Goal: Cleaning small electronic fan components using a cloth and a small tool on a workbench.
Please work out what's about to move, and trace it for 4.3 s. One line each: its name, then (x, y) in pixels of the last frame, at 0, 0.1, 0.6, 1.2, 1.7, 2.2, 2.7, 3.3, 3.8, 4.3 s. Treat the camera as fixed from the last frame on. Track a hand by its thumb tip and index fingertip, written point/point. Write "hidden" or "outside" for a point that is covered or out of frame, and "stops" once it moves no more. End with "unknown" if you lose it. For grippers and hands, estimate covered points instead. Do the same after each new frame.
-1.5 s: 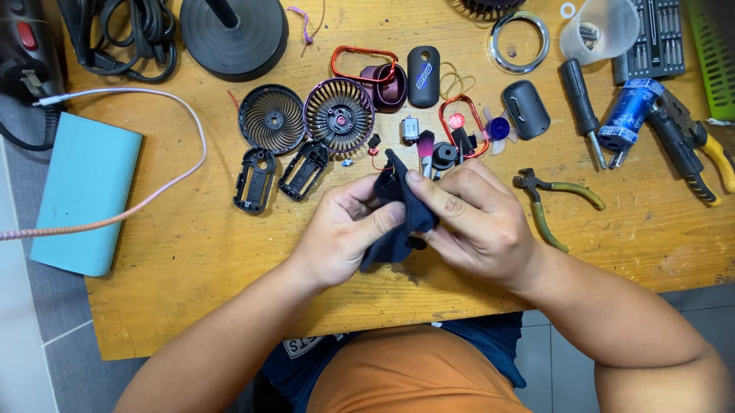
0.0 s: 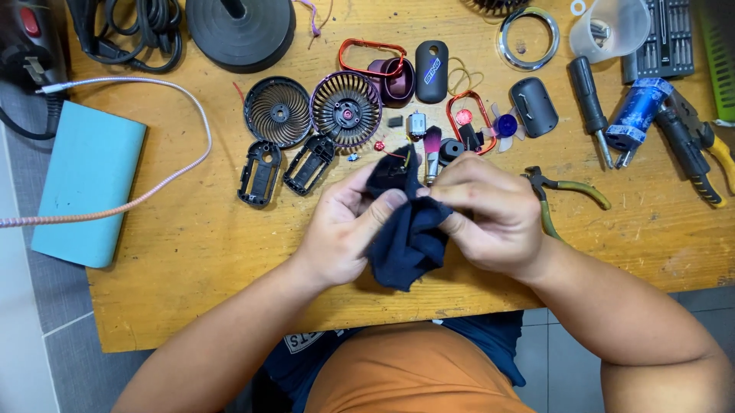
dark navy cleaning cloth: (404, 229) (392, 227) (410, 229) (426, 225) (428, 227) (436, 224) (437, 211) (416, 209) (430, 193) (426, 212)
black fan component with red and yellow wires: (393, 174) (381, 168) (418, 177) (438, 171) (437, 179) (428, 177) (404, 188) (396, 177) (393, 174) (401, 170)
left hand: (400, 188)/(410, 162) (386, 175)/(400, 155) (409, 191)/(418, 148) (417, 209)/(420, 158) (392, 216)/(415, 186) (414, 203)/(412, 166) (412, 200)/(413, 172) (404, 192)/(413, 158) (376, 181)/(403, 148) (391, 188)/(412, 150)
right hand: (424, 215)/(421, 201) (426, 227)/(411, 201) (433, 194)/(431, 173) (444, 195)/(444, 161) (440, 198)/(433, 156) (429, 199)/(426, 151) (440, 184)/(446, 171) (423, 200)/(416, 178) (446, 178)/(441, 154) (423, 199)/(413, 180)

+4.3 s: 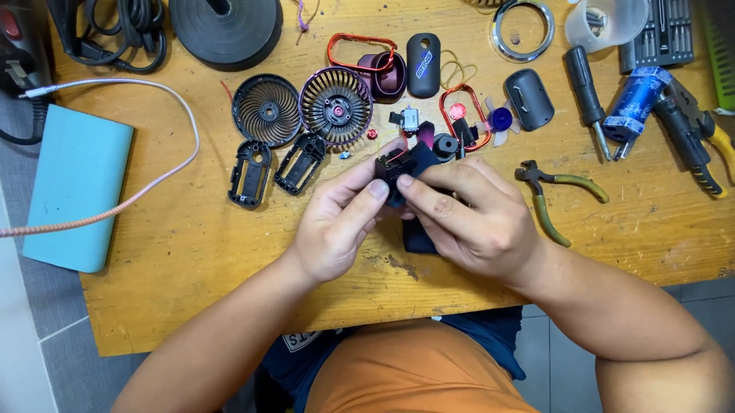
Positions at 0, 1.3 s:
black fan component with red and yellow wires: (393, 170) (412, 179)
left hand: (383, 188)/(404, 149) (389, 203)/(409, 167)
right hand: (416, 199)/(404, 180) (432, 195)/(420, 182)

